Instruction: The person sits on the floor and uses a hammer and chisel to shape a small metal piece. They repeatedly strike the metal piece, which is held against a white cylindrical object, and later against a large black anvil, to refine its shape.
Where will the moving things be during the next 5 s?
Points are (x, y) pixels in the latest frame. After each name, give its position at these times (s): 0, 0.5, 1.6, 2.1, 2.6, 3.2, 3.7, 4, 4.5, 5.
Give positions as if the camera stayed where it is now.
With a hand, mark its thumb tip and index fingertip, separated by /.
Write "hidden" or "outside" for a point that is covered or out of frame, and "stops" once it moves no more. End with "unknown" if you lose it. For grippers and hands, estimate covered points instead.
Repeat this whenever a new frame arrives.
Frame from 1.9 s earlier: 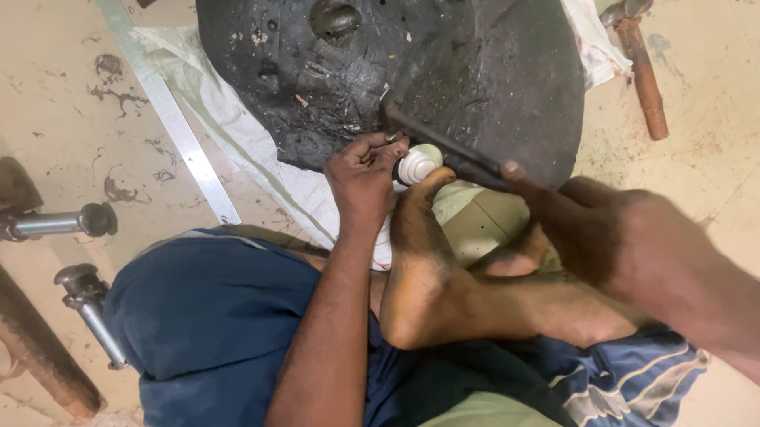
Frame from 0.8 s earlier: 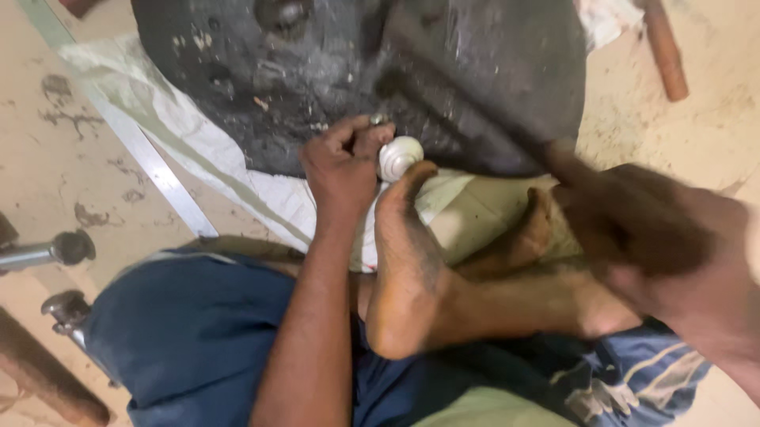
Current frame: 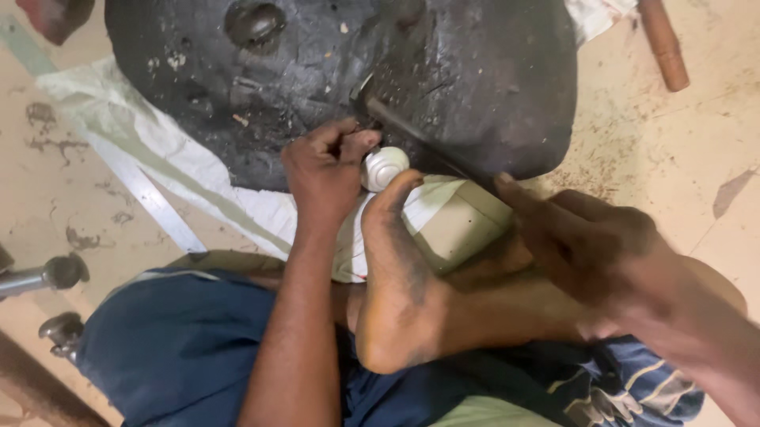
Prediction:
black-handled hammer: (451, 154) (526, 174) (534, 120) (464, 162) (502, 203) (510, 186) (459, 197) (447, 204) (464, 207) (481, 210)
small steel chisel: (361, 132) (364, 129) (377, 132) (368, 137) (382, 129) (379, 134) (380, 135) (378, 136) (389, 138) (398, 141)
left hand: (370, 134)/(362, 126) (367, 135)/(363, 124) (385, 141)/(372, 127) (374, 143)/(363, 129) (388, 138)/(380, 123) (385, 143)/(374, 127) (389, 145)/(381, 129) (388, 146)/(379, 132) (393, 150)/(383, 133) (398, 151)/(391, 138)
right hand: (525, 232)/(508, 186) (543, 241)/(547, 201) (563, 212)/(562, 159) (529, 223)/(517, 179) (531, 266)/(533, 230) (527, 244)/(533, 211) (487, 281)/(492, 263) (486, 285)/(491, 249) (493, 282)/(502, 244) (493, 288)/(505, 255)

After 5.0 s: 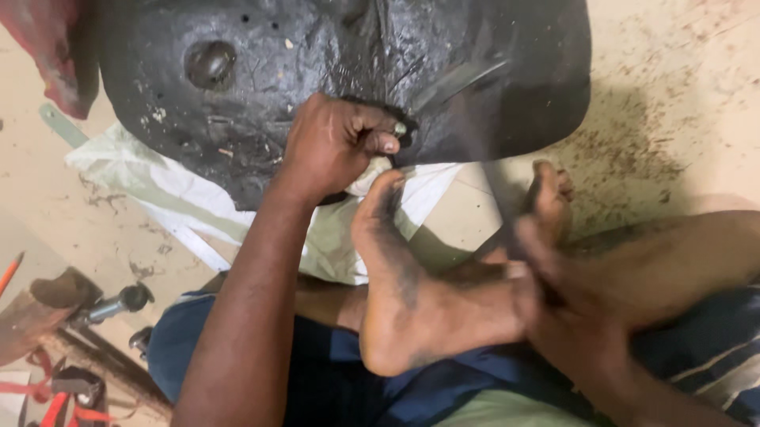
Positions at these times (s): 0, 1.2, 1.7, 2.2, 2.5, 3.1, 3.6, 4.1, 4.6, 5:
black-handled hammer: (496, 190) (485, 159) (493, 158) (530, 154) (543, 139) (569, 75) (504, 71) (488, 59) outside (429, 107)
small steel chisel: (397, 132) (342, 164) (352, 157) (331, 149) (335, 130) (366, 109) (364, 94) (366, 105) (370, 106) (372, 116)
left hand: (398, 141)/(389, 129) (362, 168)/(342, 169) (357, 160)/(347, 154) (313, 134)/(313, 121) (343, 133)/(326, 112) (371, 107)/(367, 95) (383, 93)/(360, 77) (376, 97)/(371, 93) (377, 102)/(373, 97) (381, 104)/(377, 103)
right hand: (519, 273)/(527, 237) (499, 222)/(500, 181) (509, 219)/(509, 182) (544, 212)/(548, 165) (560, 205)/(568, 155) (644, 168)/(646, 96) (592, 159)/(574, 67) (586, 135)/(568, 52) (617, 89)/outside (633, 150)/(494, 99)

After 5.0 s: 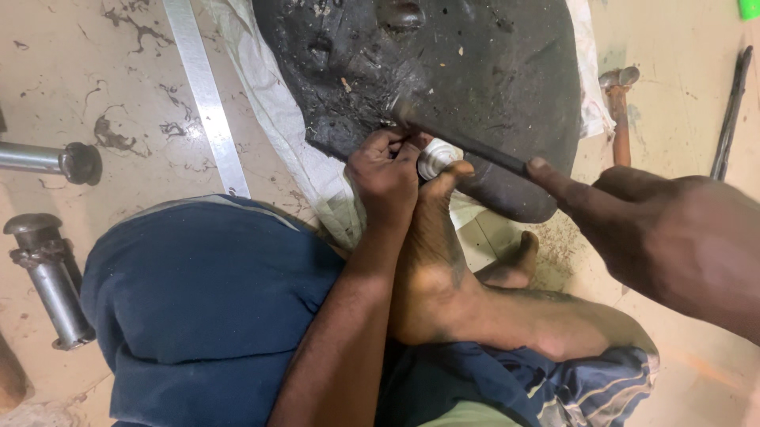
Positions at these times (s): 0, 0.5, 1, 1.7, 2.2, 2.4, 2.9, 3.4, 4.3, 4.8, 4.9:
black-handled hammer: (487, 154) (503, 130) (528, 107) (528, 129) (538, 139) (513, 157) (584, 188) (582, 141) (535, 116) (579, 152) (588, 179)
small steel chisel: (407, 138) (411, 131) (412, 127) (415, 124) (419, 122) (417, 121) (404, 114) (400, 125) (388, 130) (374, 115) (394, 125)
left hand: (424, 133)/(416, 131) (424, 130)/(417, 125) (421, 129)/(414, 126) (420, 128)/(419, 123) (424, 125)/(422, 118) (427, 123)/(419, 119) (409, 123)/(407, 110) (403, 132)/(403, 120) (390, 139)/(389, 126) (383, 127)/(381, 112) (392, 133)/(393, 120)
right hand: (607, 237)/(549, 171) (599, 221)/(561, 153) (591, 204)/(587, 125) (592, 220)/(591, 149) (585, 217)/(583, 161) (568, 243)/(562, 185) (582, 248)/(588, 219) (615, 226)/(623, 174) (581, 215)/(589, 145) (590, 241)/(623, 184) (598, 253)/(602, 205)

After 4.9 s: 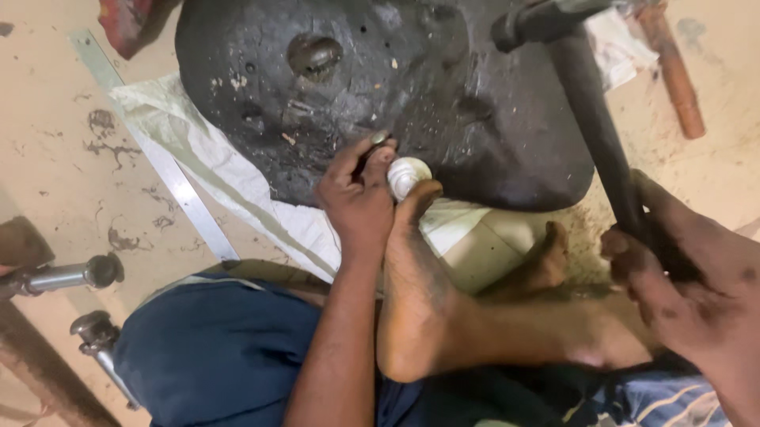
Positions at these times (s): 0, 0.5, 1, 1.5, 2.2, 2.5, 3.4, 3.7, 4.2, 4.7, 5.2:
black-handled hammer: (606, 154) (577, 157) (489, 142) (547, 164) (621, 175) (539, 198) (483, 213) (494, 218) (516, 200) (511, 195) (527, 191)
small steel chisel: (380, 141) (384, 142) (382, 142) (389, 142) (395, 143) (399, 143) (408, 150) (417, 152) (398, 142) (357, 116) (292, 115)
left hand: (379, 150)/(377, 136) (381, 149)/(381, 136) (381, 150)/(379, 138) (387, 152)/(386, 137) (386, 151)/(390, 137) (391, 151)/(394, 136) (385, 161)/(404, 140) (397, 158)/(411, 138) (399, 145)/(392, 141) (350, 116)/(344, 111) (299, 123)/(298, 118)
right hand: (631, 247)/(634, 182) (617, 244)/(634, 188) (551, 243)/(547, 178) (559, 276)/(557, 237) (575, 254)/(575, 216) (565, 271)/(574, 238) (507, 297)/(517, 257) (520, 291)/(531, 256) (523, 262)/(527, 232) (515, 255)/(516, 222) (533, 252)/(538, 216)

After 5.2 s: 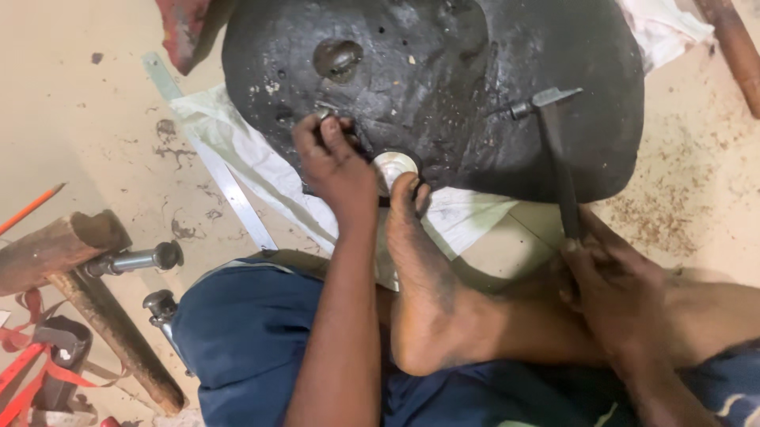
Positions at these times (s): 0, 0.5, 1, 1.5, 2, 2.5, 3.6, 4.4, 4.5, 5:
black-handled hammer: (564, 184) (554, 181) (543, 131) (455, 154) (518, 119) (465, 161) (519, 152) (630, 134) (643, 137) (594, 151)
small steel chisel: (325, 116) (369, 142) (376, 145) (377, 146) (378, 142) (377, 142) (388, 136) (377, 126) (385, 133) (393, 137)
left hand: (332, 123)/(331, 118) (376, 149)/(372, 137) (382, 150)/(378, 141) (382, 151)/(377, 145) (382, 149)/(379, 141) (382, 148)/(377, 139) (386, 146)/(384, 132) (380, 139)/(379, 121) (382, 142)/(380, 125) (388, 145)/(386, 130)
right hand: (570, 248)/(578, 210) (580, 262)/(583, 212) (608, 222)/(597, 155) (562, 242)/(530, 166) (601, 213)/(583, 192) (551, 242)/(521, 174) (577, 232)/(578, 179) (593, 238)/(628, 178) (604, 227)/(635, 170) (601, 229)/(614, 174)

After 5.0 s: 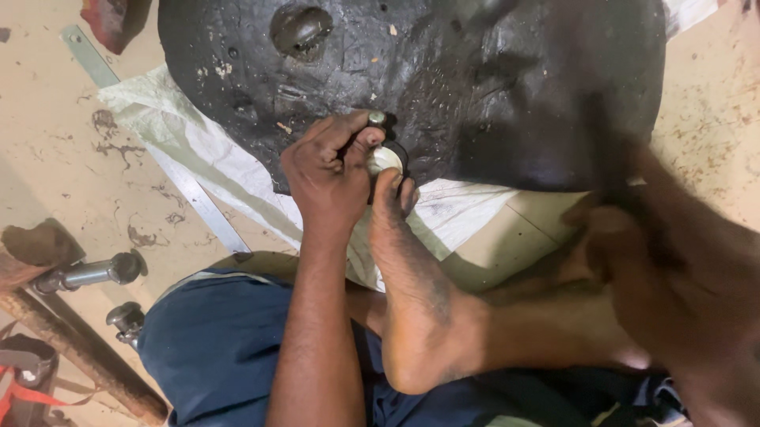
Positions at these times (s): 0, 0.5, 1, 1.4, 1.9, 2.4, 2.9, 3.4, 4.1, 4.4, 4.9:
black-handled hammer: (606, 136) (611, 154) (499, 171) (540, 183) (487, 206) (483, 212) (547, 153) (518, 154) (472, 154) (493, 174) (528, 159)
small steel chisel: (376, 121) (387, 126) (396, 127) (400, 131) (406, 136) (407, 147) (352, 120) (372, 116) (386, 116) (393, 118) (359, 97)
left hand: (372, 130)/(368, 113) (377, 133)/(381, 117) (380, 138)/(385, 119) (383, 139)/(390, 120) (382, 151)/(398, 122) (392, 150)/(410, 128) (345, 119)/(339, 110) (368, 123)/(358, 112) (386, 122)/(380, 109) (392, 125)/(387, 110) (356, 108)/(351, 96)
right hand: (610, 226)/(627, 163) (533, 231)/(524, 171) (522, 239)/(524, 193) (544, 235)/(567, 186) (505, 279)/(518, 232) (501, 290)/(516, 248) (562, 241)/(581, 187) (571, 189)/(575, 147) (528, 236)/(514, 180) (520, 230)/(516, 172) (537, 211)/(541, 169)

